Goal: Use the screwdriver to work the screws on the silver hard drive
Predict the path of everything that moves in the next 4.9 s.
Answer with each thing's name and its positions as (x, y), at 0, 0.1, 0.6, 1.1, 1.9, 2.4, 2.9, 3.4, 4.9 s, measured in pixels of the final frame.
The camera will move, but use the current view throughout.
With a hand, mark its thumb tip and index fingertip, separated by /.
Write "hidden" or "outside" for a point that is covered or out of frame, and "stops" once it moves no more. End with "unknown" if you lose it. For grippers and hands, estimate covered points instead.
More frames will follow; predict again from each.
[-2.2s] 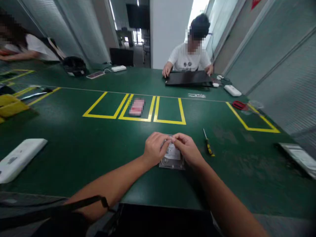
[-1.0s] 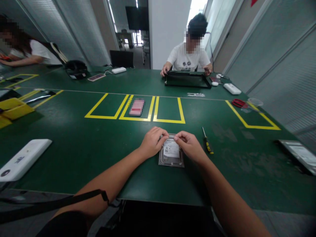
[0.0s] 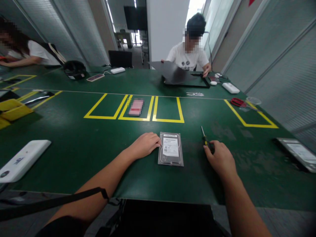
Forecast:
black and yellow screwdriver: (205, 141) (206, 141) (205, 141) (206, 140) (206, 141) (205, 141) (205, 141) (205, 140) (179, 129)
right hand: (206, 147)/(210, 145) (206, 147)/(210, 145) (205, 146)/(210, 145) (206, 146)/(210, 144) (206, 147)/(210, 145) (206, 147)/(210, 145) (206, 147)/(210, 145) (205, 146)/(210, 144) (183, 125)/(185, 125)

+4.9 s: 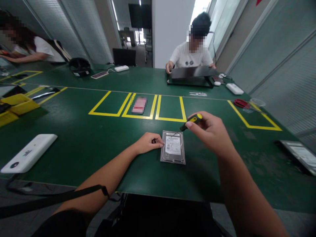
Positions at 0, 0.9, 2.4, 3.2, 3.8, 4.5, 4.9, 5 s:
black and yellow screwdriver: (185, 126) (171, 130) (167, 132) stops
right hand: (187, 123)/(190, 123) (171, 125)/(174, 127) (170, 128)/(167, 123) (169, 129)/(169, 125) (168, 131)/(168, 127) (168, 133)/(168, 122) (172, 128)/(171, 125) (172, 128)/(171, 125)

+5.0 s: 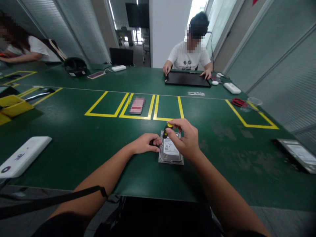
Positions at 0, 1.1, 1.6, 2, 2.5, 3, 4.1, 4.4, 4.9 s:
black and yellow screwdriver: (165, 134) (166, 135) (166, 136) (166, 137) (166, 137) (165, 136) (164, 134) (162, 135) (202, 129)
right hand: (169, 129)/(168, 126) (167, 131)/(168, 128) (167, 132)/(168, 129) (165, 134)/(167, 129) (165, 133)/(166, 129) (172, 131)/(166, 127) (165, 135)/(164, 125) (163, 137)/(162, 131) (199, 130)/(200, 124)

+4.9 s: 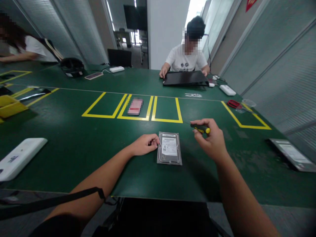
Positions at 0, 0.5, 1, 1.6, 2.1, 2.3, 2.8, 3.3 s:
black and yellow screwdriver: (198, 130) (195, 136) (192, 137) (191, 137) (190, 137) stops
left hand: (157, 147)/(158, 145) (156, 144)/(158, 143) (165, 152)/(168, 149) (171, 168)/(177, 152) (175, 166)/(176, 150) (175, 166)/(176, 150) (174, 164)/(174, 149) (174, 163)/(174, 148)
right hand: (195, 131)/(197, 124) (199, 143)/(191, 138) (193, 146)/(190, 137) (191, 146)/(189, 140) (190, 147)/(188, 140) (190, 147)/(188, 141) (188, 148)/(186, 142) (198, 144)/(197, 139)

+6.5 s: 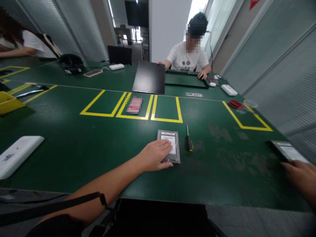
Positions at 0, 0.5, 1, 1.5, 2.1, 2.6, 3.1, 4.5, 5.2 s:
black and yellow screwdriver: (189, 140) (189, 140) (189, 140) (189, 140) (189, 140) (189, 140) (189, 138) (191, 132) (190, 132)

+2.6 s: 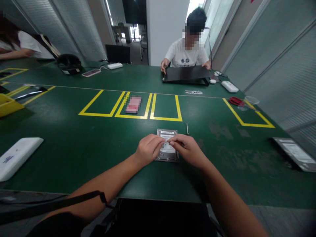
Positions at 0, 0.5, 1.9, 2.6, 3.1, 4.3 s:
left hand: (163, 143)/(165, 141) (162, 144)/(164, 144) (178, 144)/(178, 146) stops
right hand: (172, 142)/(171, 144) (186, 141)/(193, 138) (193, 136)/(197, 140) stops

